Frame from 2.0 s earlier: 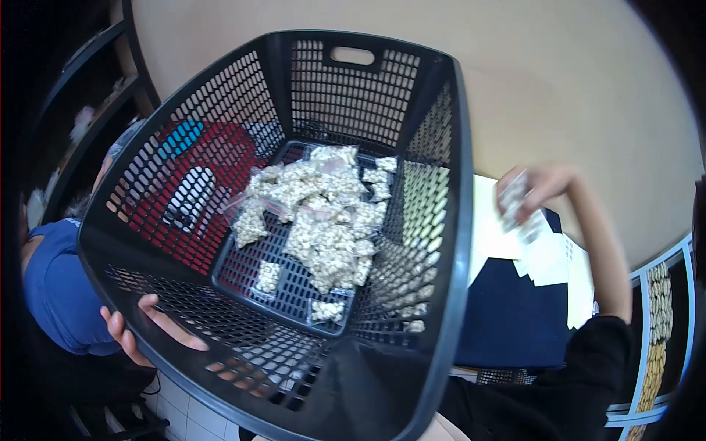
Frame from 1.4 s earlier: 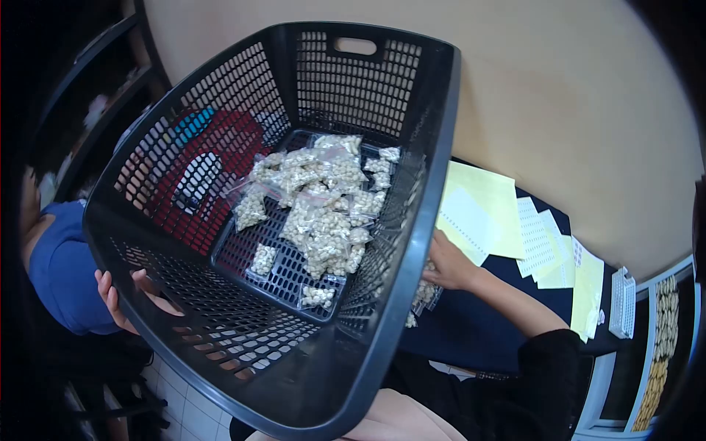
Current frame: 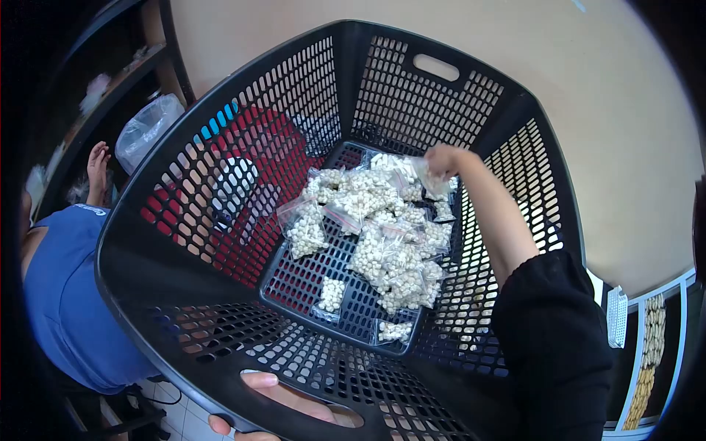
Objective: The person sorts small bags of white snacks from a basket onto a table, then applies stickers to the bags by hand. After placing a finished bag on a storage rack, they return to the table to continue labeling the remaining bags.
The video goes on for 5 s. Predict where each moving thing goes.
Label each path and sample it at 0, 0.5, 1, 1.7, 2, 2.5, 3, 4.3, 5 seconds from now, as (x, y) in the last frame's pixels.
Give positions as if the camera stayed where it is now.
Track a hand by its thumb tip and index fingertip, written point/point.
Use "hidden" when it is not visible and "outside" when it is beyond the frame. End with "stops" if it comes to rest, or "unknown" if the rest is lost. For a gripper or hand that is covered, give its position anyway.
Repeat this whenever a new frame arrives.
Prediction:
large black perforated basket: (344, 243) (343, 242) (342, 247) (344, 247) (344, 244) (340, 245) (339, 243) (362, 240) (349, 241)
clear bag of round white snacks: (434, 179) (334, 159) (318, 239) stops
small bag of round white snacks: (331, 295) (331, 295) (332, 307) (402, 293) (407, 299) (405, 300) hidden hidden hidden
left hand: (292, 426)/(280, 410) (288, 417)/(273, 406) (298, 428)/(283, 423) (304, 438)/(297, 418) (309, 432)/(301, 415) (302, 429)/(288, 414) (312, 433)/(297, 420) (344, 422)/outside outside
right hand: (435, 171)/(428, 170) (331, 131)/(319, 142) (345, 318)/(318, 313) (409, 329)/(398, 298) (409, 341)/(374, 322) (414, 329)/(369, 319) (356, 326)/(376, 309) (534, 245)/(526, 215) (473, 33)/(465, 20)

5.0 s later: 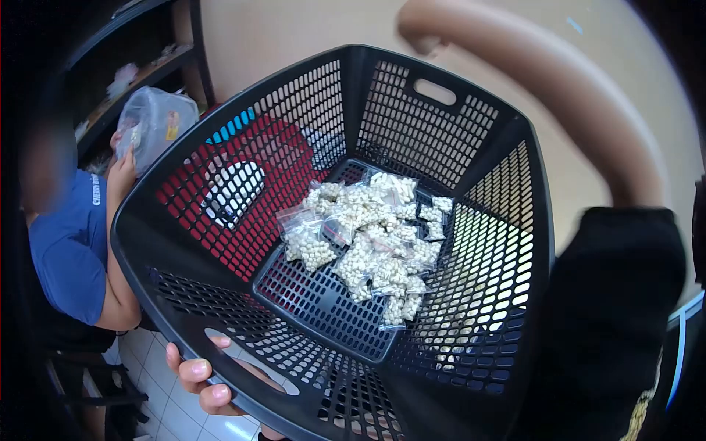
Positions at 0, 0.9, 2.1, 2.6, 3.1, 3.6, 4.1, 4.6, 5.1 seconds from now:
large black perforated basket: (336, 248) (331, 257) (332, 251) (432, 243) stops
zip bag of oblong white snacks: (393, 185) (386, 193) (607, 202) (565, 355) (533, 346) (537, 343) stops
left hand: (261, 409)/(222, 386) (249, 385)/(234, 388) (234, 426)/(174, 396) (568, 341)/(567, 318) (533, 323)/(532, 317) (533, 320)/(529, 306) (530, 318)/(524, 304) (530, 318)/(523, 304) (536, 325)/(534, 305)
right hand: (462, 58)/(456, 46) (382, 200)/(393, 189) (624, 181)/(613, 172) (573, 335)/(570, 331) (538, 323)/(536, 321) (537, 322)/(536, 321) (543, 320)/(541, 318) stops

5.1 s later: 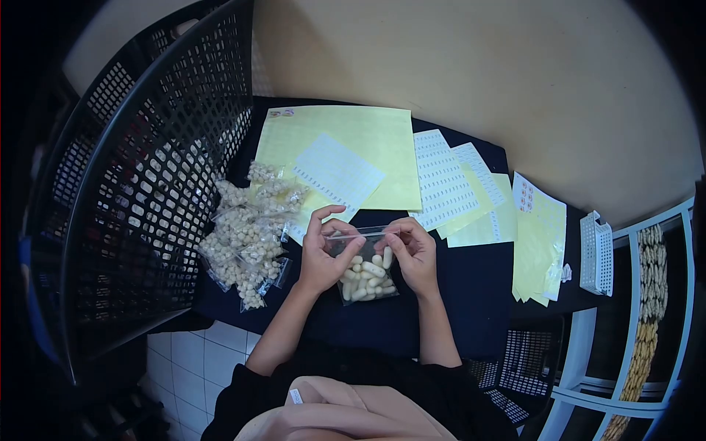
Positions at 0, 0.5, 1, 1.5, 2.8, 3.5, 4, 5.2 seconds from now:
zip bag of oblong white snacks: (366, 271) (364, 273) (364, 274) (361, 278) (362, 296) (352, 287) (352, 286) (349, 279)
small white rectangular label: hidden hidden hidden hidden hidden hidden (293, 166) (323, 243)
left hand: (362, 241)/(342, 209) (360, 242)/(335, 201) (361, 241)/(338, 220) (363, 244)/(335, 207) (337, 267)/(334, 252) (330, 260)/(327, 243) (329, 258)/(325, 243) (314, 244)/(306, 222)
right hand: (388, 237)/(387, 234) (386, 237)/(384, 237) (379, 240)/(379, 238) (374, 246)/(383, 224) (297, 170)/(300, 156) (296, 171)/(295, 161) (293, 169)/(292, 164) (331, 244)/(334, 242)

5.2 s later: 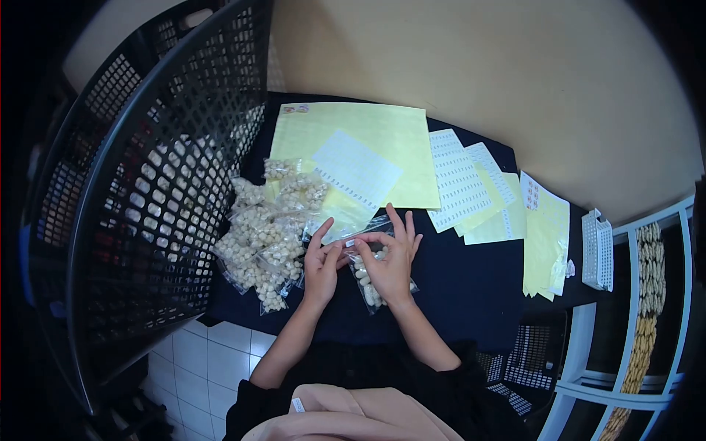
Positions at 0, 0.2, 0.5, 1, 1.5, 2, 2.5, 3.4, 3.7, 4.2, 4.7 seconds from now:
zip bag of oblong white snacks: (375, 278) (376, 275) (382, 272) (380, 270) (379, 275) (384, 278) (374, 265) (373, 255) (400, 258) (461, 300) outside
small white rectangular label: (350, 243) (354, 243) (358, 246) hidden hidden hidden hidden (358, 218) (387, 220) (462, 261) (485, 440)
round logo sticker: (301, 109) (301, 109) (301, 109) (301, 109) (298, 107) (295, 105) (390, 248) (377, 260) (396, 269) (451, 309) outside
left hand: (339, 243)/(328, 221) (348, 245)/(332, 220) (356, 248)/(333, 218) (351, 245)/(336, 217) (357, 246)/(347, 217) (359, 247)/(350, 220) (345, 236)/(330, 210) (381, 274)/(362, 234) (402, 275)/(391, 238) (453, 313)/(461, 276) outside
right hand: (358, 244)/(361, 241) (356, 246)/(364, 245) (379, 226)/(393, 217) (305, 107)/(305, 107) (294, 105)/(297, 105) (295, 105)/(295, 109) (395, 249)/(392, 248) (391, 257)/(397, 255) (415, 266)/(425, 259) (471, 300)/(485, 289) outside

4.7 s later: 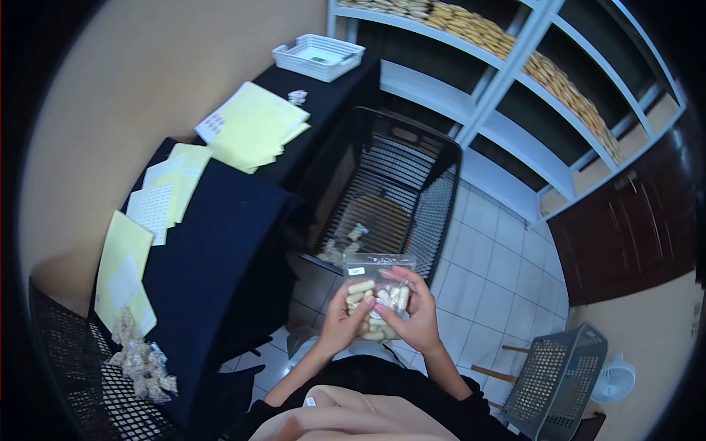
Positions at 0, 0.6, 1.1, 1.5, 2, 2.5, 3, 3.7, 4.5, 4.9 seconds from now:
zip bag of oblong white snacks: (377, 300) (529, 312) (564, 213) (547, 169) (507, 84) outside outside outside hidden hidden
small white rectangular label: (356, 271) (526, 284) (558, 196) (541, 154) (497, 72) hidden hidden hidden hidden hidden
round logo sticker: (376, 305) (524, 312) (562, 215) hidden hidden hidden hidden hidden hidden hidden
left hand: (372, 299)/(370, 283) (529, 322)/(524, 292) (564, 220)/(558, 203) (549, 173)/(542, 166) (504, 111)/(492, 104) (448, 90)/(436, 88) (415, 66)/(404, 66) (394, 71)/(384, 73) (500, 87)/(493, 87) (591, 81)/(586, 82)
right hand: (378, 306)/(394, 268) (531, 311)/(544, 291) (565, 211)/(571, 204) (550, 169)/(552, 161) (510, 84)/(508, 80) outside outside outside outside (486, 115)/(482, 109)

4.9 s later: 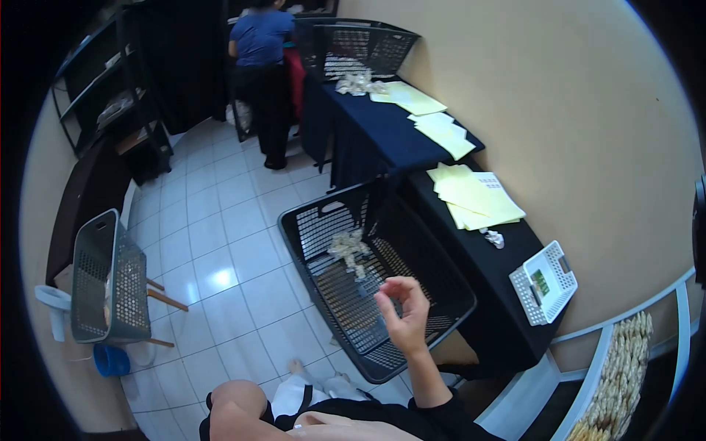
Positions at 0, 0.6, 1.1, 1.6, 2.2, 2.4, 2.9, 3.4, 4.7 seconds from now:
small bag of round white snacks: hidden hidden hidden hidden hidden (375, 73) (382, 82) stops
right hand: (380, 295)/(388, 283) (214, 211)/(218, 201) (275, 142)/(280, 138) (302, 102)/(306, 100) (361, 92)/(365, 91) (377, 91)/(382, 88) (387, 94)/(395, 93) (399, 90)/(401, 91) (394, 88)/(394, 88)

